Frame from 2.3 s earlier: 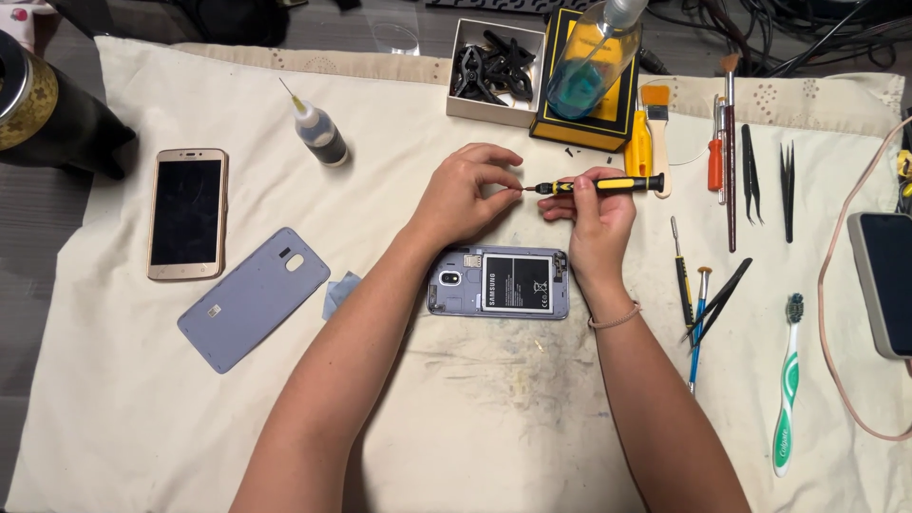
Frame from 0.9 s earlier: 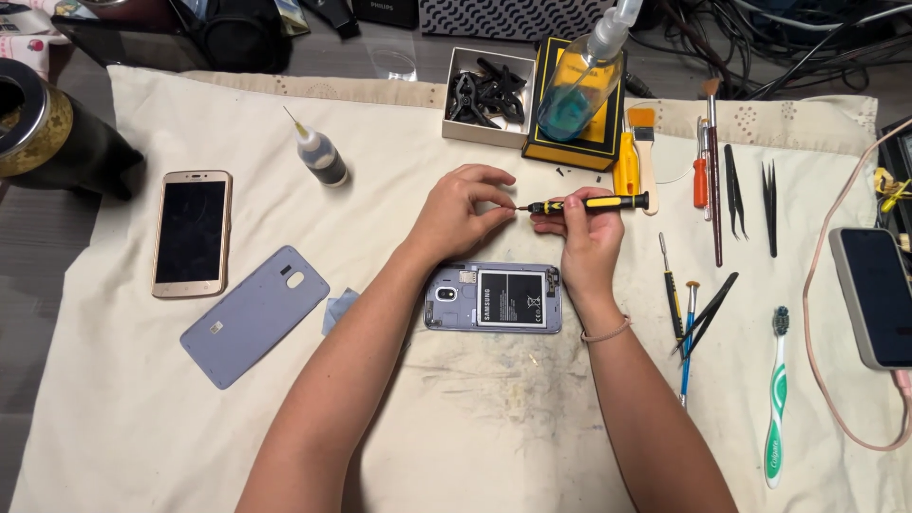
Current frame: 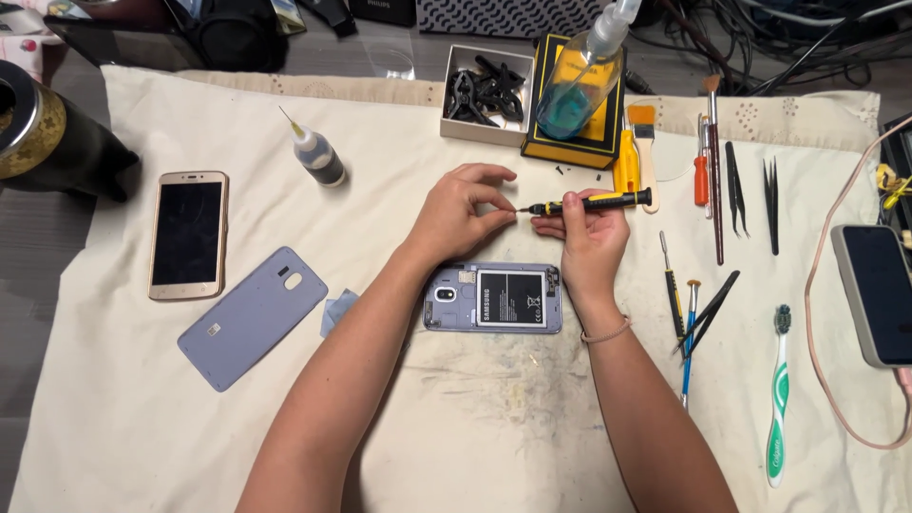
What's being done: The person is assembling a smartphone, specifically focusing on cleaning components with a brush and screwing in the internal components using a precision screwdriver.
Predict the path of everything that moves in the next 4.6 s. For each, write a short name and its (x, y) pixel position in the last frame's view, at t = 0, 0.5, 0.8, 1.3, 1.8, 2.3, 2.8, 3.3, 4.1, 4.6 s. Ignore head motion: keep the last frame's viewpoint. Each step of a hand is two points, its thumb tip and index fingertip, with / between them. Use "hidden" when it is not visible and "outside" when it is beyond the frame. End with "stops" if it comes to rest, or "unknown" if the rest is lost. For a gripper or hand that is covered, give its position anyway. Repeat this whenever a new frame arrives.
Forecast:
black and yellow precision screwdriver: (589, 202) (588, 201) (588, 201) (583, 202) (585, 200) (646, 251) (639, 281) (634, 281) (617, 282) (604, 283)
lavender phone back cover: (252, 318) (252, 318) (252, 318) (252, 318) (252, 318) (252, 318) (242, 326) (236, 348) stops
small blue cleaning cloth: (336, 311) (336, 311) (336, 311) (336, 311) (336, 311) (336, 311) (354, 355) (345, 315) (328, 245) (328, 245)
left hand: (512, 217)/(514, 211) (510, 215)/(514, 211) (511, 214)/(514, 210) (508, 214)/(511, 211) (515, 226)/(520, 197) (279, 130)/(286, 70) (361, 368)/(349, 316) (362, 268)/(333, 300) (623, 317)/(637, 295) (592, 294)/(614, 287)
right hand: (571, 194)/(573, 197) (571, 194)/(572, 196) (570, 194)/(573, 195) (557, 197)/(566, 199) (564, 191)/(569, 196) (625, 241)/(628, 246) (619, 271)/(620, 278) (611, 274)/(615, 279) (580, 294)/(577, 269) (581, 305)/(590, 323)

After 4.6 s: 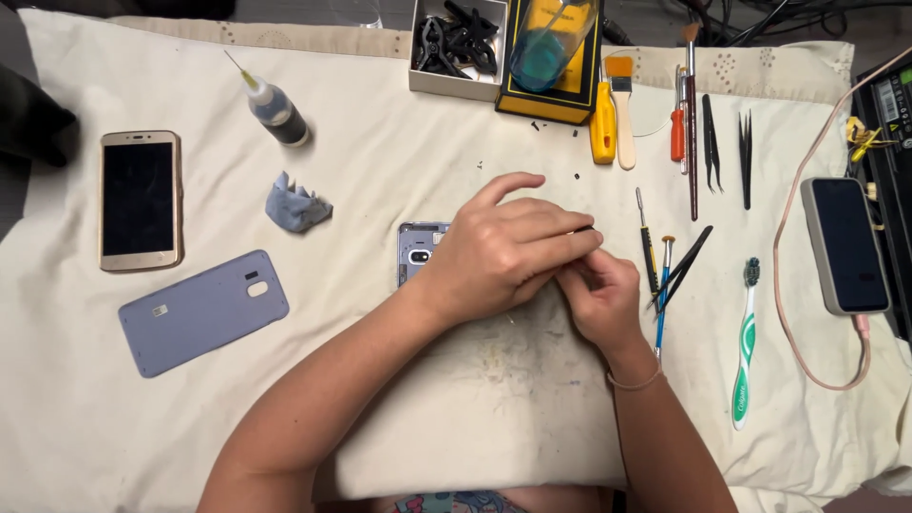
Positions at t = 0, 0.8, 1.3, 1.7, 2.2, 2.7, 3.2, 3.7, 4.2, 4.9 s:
black and yellow precision screwdriver: (584, 237) hidden hidden hidden hidden hidden hidden hidden hidden (585, 180)
left hand: (572, 244)/(594, 237) (581, 252)/(599, 244) (587, 260)/(601, 251) (587, 255)/(600, 248) (589, 265)/(599, 262) (578, 252)/(589, 248) (585, 257)/(592, 253) (588, 253)/(592, 251) (597, 254)/(596, 252) (469, 179)/(468, 147)
right hand: (562, 262)/(570, 280) (558, 256)/(574, 258) (551, 263)/(563, 251) (551, 261)/(565, 248) (545, 268)/(552, 256) (553, 265)/(552, 254) (550, 259)/(569, 239) (566, 264)/(569, 267) (566, 252)/(579, 260) (549, 177)/(548, 172)

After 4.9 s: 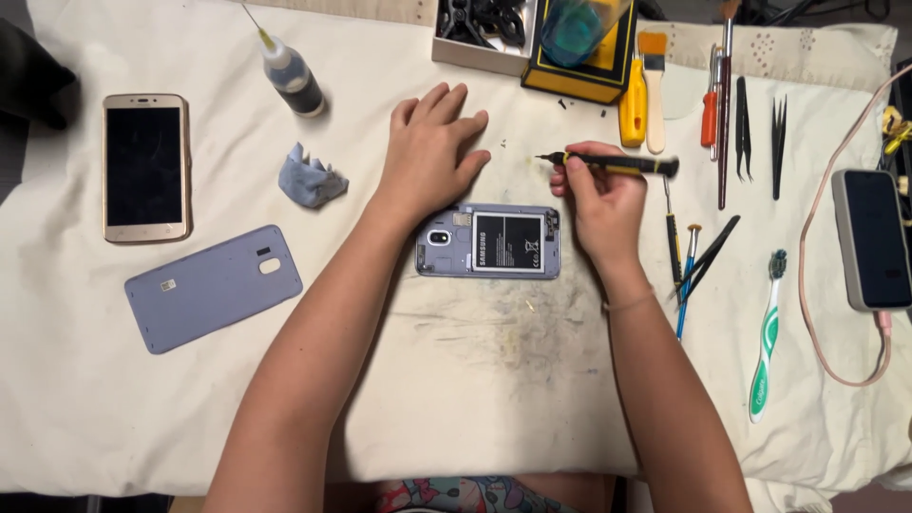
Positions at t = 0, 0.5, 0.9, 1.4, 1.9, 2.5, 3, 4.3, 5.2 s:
black and yellow precision screwdriver: (610, 162) (572, 135) (580, 138) (639, 250) (635, 252) (635, 253) (636, 245) (622, 192) (622, 192)
left hand: (485, 158)/(485, 123) (485, 159)/(484, 123) (483, 158)/(484, 123) (482, 158)/(485, 123) (484, 156)/(485, 123) (483, 157)/(483, 125) (483, 157)/(484, 123) (503, 228)/(517, 203) (506, 229)/(514, 205)
right hand: (571, 158)/(570, 152) (535, 136)/(532, 135) (543, 138)/(538, 137) (605, 239)/(603, 230) (599, 245)/(596, 235) (599, 246)/(595, 235) (598, 237)/(593, 234) (601, 197)/(614, 191) (603, 195)/(613, 188)

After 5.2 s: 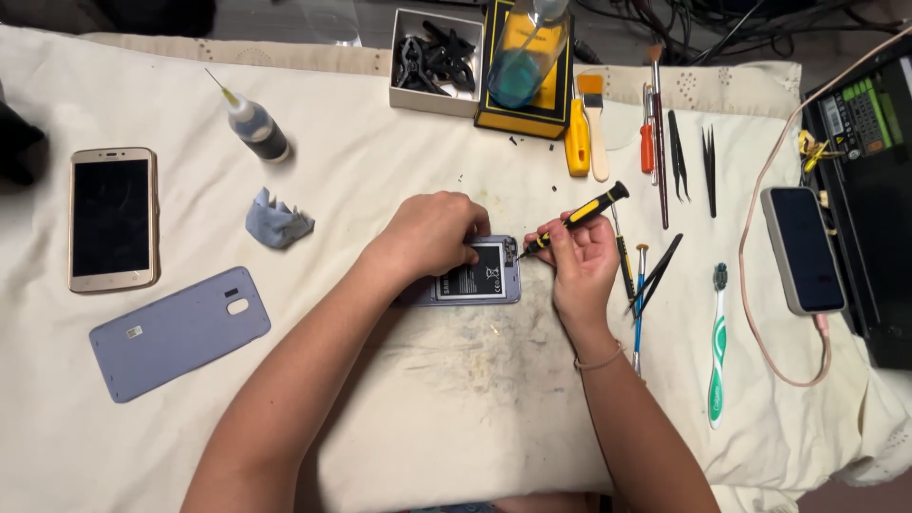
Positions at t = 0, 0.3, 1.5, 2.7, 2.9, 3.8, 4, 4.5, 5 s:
black and yellow precision screwdriver: (574, 219) (551, 225) (554, 240) (553, 242) (555, 241) (559, 240) stops
opened Samsung smartphone: (459, 275) (403, 254) stops
left hand: (471, 259)/(477, 236) (535, 241)/(552, 190) (561, 229)/(554, 229) (559, 222)/(562, 233) (556, 222)/(565, 232) (556, 219)/(560, 231) (564, 221)/(560, 230) (556, 221)/(567, 229) (563, 218)/(561, 228)
right hand: (557, 223)/(567, 216) (527, 239)/(544, 233) (539, 248)/(541, 234) (533, 255)/(527, 232) (530, 253)/(527, 230) (540, 244)/(557, 230) (533, 256)/(554, 201) (535, 246)/(556, 237) (544, 250)/(544, 244)

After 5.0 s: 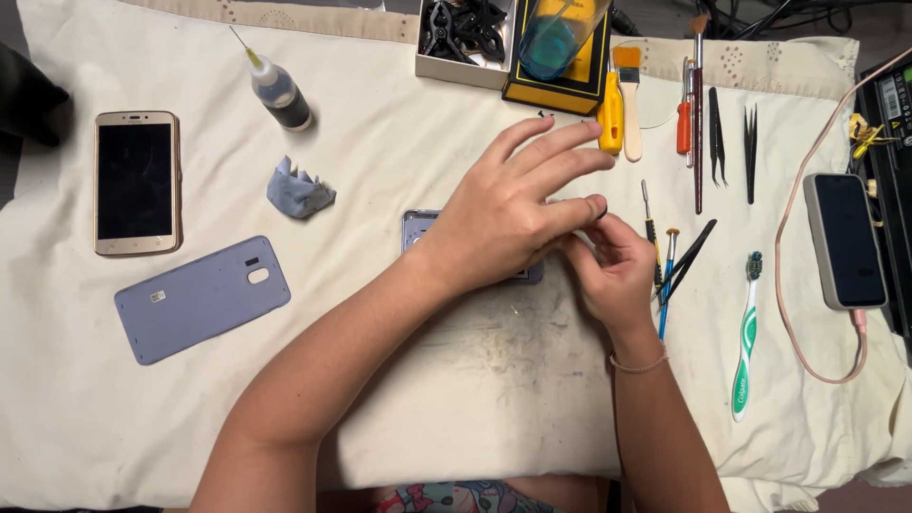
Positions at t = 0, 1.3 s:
black and yellow precision screwdriver: (589, 222) (624, 223)
opened Samsung smartphone: (423, 229) (474, 293)
left hand: (594, 199)/(590, 209) (464, 380)/(442, 231)
right hand: (567, 233)/(567, 226) (574, 216)/(577, 201)

